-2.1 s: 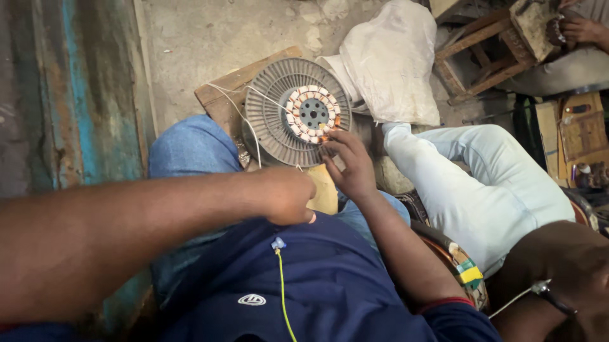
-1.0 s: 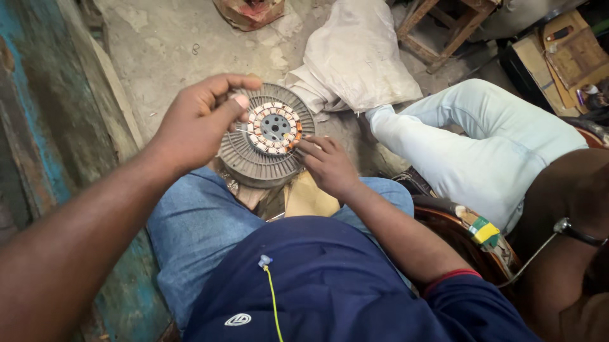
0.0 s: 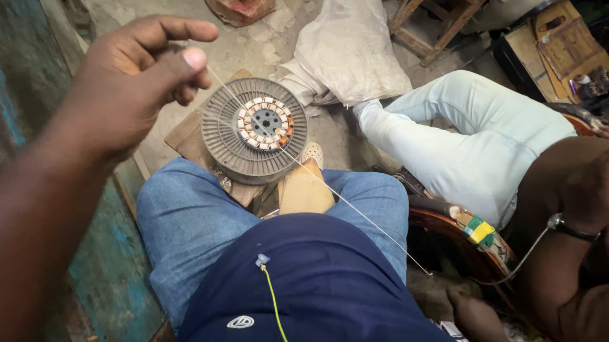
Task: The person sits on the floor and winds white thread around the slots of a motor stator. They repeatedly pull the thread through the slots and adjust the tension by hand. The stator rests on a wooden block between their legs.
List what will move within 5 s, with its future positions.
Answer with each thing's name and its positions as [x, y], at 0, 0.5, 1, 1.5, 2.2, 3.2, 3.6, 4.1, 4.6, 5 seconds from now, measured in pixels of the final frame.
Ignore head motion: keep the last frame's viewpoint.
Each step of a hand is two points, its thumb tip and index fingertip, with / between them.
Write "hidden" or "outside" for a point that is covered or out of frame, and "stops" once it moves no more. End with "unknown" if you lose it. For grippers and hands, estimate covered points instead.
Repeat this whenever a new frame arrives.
white thread: [319, 179] [318, 189] [268, 171] [246, 141] [286, 154] [282, 138] [279, 131] [311, 178] [270, 90] [278, 147]
left hand: [202, 66]/[215, 45] [216, 79]/[228, 56] [210, 84]/[217, 57] [217, 72]/[213, 32] [263, 115]/[249, 96] [277, 141]/[243, 95] [275, 142]/[249, 100] [280, 150]/[247, 103] [279, 143]/[247, 101] [277, 147]/[246, 106]
right hand: [526, 187]/[528, 181] [425, 277]/[426, 265] [302, 194]/[303, 171] [263, 165]/[268, 160] [285, 132]/[286, 130] [287, 163]/[287, 159] [286, 154]/[289, 153] [264, 124]/[269, 118] [262, 122]/[265, 116] [288, 148]/[291, 137]

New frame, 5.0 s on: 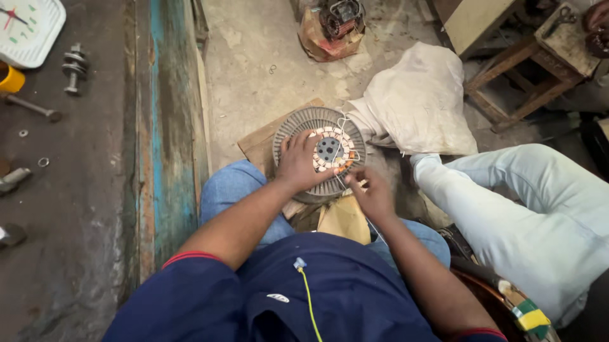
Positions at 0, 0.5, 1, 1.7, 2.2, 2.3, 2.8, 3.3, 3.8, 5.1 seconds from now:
white thread: [339, 173] [341, 186] [467, 263] [343, 183] [343, 190] [344, 190] [387, 235] [345, 181] stops
left hand: [339, 172]/[322, 132] [341, 174]/[324, 133] [341, 174]/[325, 134] [339, 173]/[324, 134] [338, 172]/[322, 134] [338, 172]/[321, 134] [335, 160]/[323, 134] [333, 180]/[343, 164] [338, 175]/[343, 164] [340, 174]/[341, 164]
right hand: [348, 175]/[353, 167] [353, 212]/[352, 199] outside [341, 194]/[347, 181] [350, 208]/[354, 205] [355, 220]/[359, 219] [389, 190]/[406, 176] [337, 187]/[345, 172] [340, 188]/[336, 182] [352, 199]/[359, 181]

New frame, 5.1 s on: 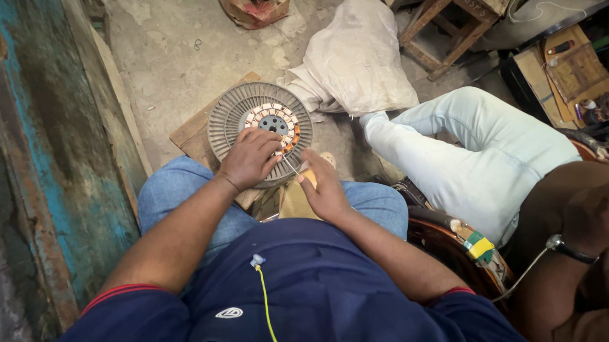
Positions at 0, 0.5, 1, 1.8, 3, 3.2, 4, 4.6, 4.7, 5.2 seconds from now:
white thread: [289, 165] [287, 163] [284, 163] [293, 158] [303, 165] [304, 164] [359, 159] [323, 156] [317, 156] [286, 153]
left hand: [283, 157]/[282, 145] [282, 157]/[282, 144] [277, 158]/[276, 147] [289, 155]/[283, 116] [290, 157]/[287, 121] [291, 156]/[288, 121] [286, 152]/[288, 111] [277, 147]/[275, 107] [278, 143]/[275, 104] [281, 148]/[277, 112]
right hand: [302, 179]/[306, 159] [308, 170]/[315, 142] [287, 177]/[287, 155] [302, 158]/[292, 160] [303, 153]/[296, 160] [304, 150]/[296, 156] [297, 144]/[295, 149] [288, 146]/[290, 151] [286, 144]/[287, 151] [297, 142]/[293, 149]

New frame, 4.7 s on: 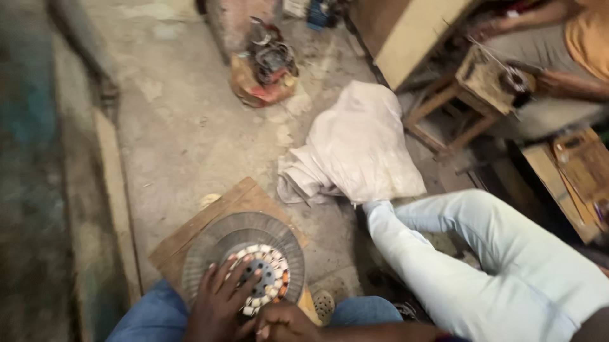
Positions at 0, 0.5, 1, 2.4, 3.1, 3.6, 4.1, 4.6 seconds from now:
left hand: [258, 318]/[257, 273] outside/[254, 305] outside/[274, 329] outside/[270, 331] outside outside outside/[287, 333] outside
right hand: [266, 328]/[267, 335] [277, 340]/outside outside outside outside outside outside outside

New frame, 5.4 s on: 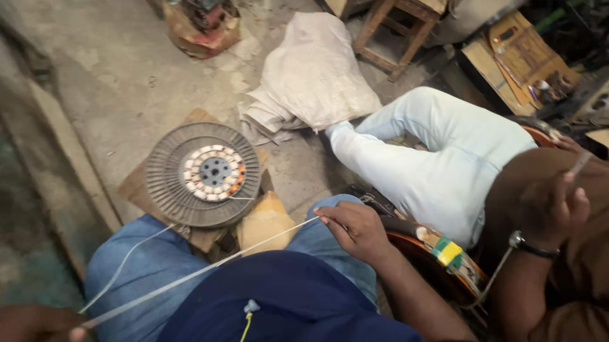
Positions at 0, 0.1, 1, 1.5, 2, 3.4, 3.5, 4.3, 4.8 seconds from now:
white thread: [205, 270] [198, 280] [62, 288] [170, 284] [82, 282] [79, 293] [181, 306] [224, 280] [246, 284]
thin copper wire needle: [318, 218] [302, 224] [238, 262] [198, 286] hidden [198, 286] [200, 283] [260, 285] [293, 286]
left hand: [103, 309]/[100, 307] [102, 320]/[102, 302] [187, 307]/[191, 294] [156, 292]/[154, 295] [201, 295]/[221, 256] [198, 293]/[217, 274] [195, 284]/[210, 275] [207, 298]/[204, 301] [260, 227]/[270, 213]
right hand: [322, 220]/[317, 212] [309, 229]/[301, 220] [187, 304]/[173, 286] [202, 293]/[205, 286] [208, 293]/[198, 283] [211, 291]/[204, 286] [211, 287]/[208, 282] [296, 238]/[295, 235] [317, 270]/[314, 268]

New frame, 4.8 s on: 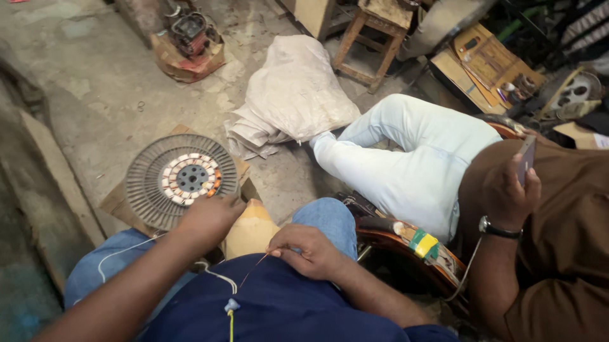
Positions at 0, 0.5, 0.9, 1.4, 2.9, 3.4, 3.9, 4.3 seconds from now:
white thread: [217, 276] [197, 270] [180, 277] [182, 278] outside [6, 313] [41, 280] [54, 261]
thin copper wire needle: [255, 267] [250, 268] [239, 279] [246, 279] hidden hidden [181, 196] [184, 190]
left hand: [230, 221]/[240, 208] [161, 258]/[161, 256] [205, 223]/[217, 206] [199, 236]/[200, 233] [149, 261]/[144, 270] [183, 284]/[177, 289] [175, 251]/[177, 256] [171, 244]/[172, 250]
right hand: [278, 252]/[275, 250] [270, 253]/[267, 253] [265, 257]/[261, 257] [269, 258]/[266, 258] [247, 218]/[245, 210] [214, 241]/[209, 240] [191, 198]/[187, 193] [191, 188]/[187, 185]

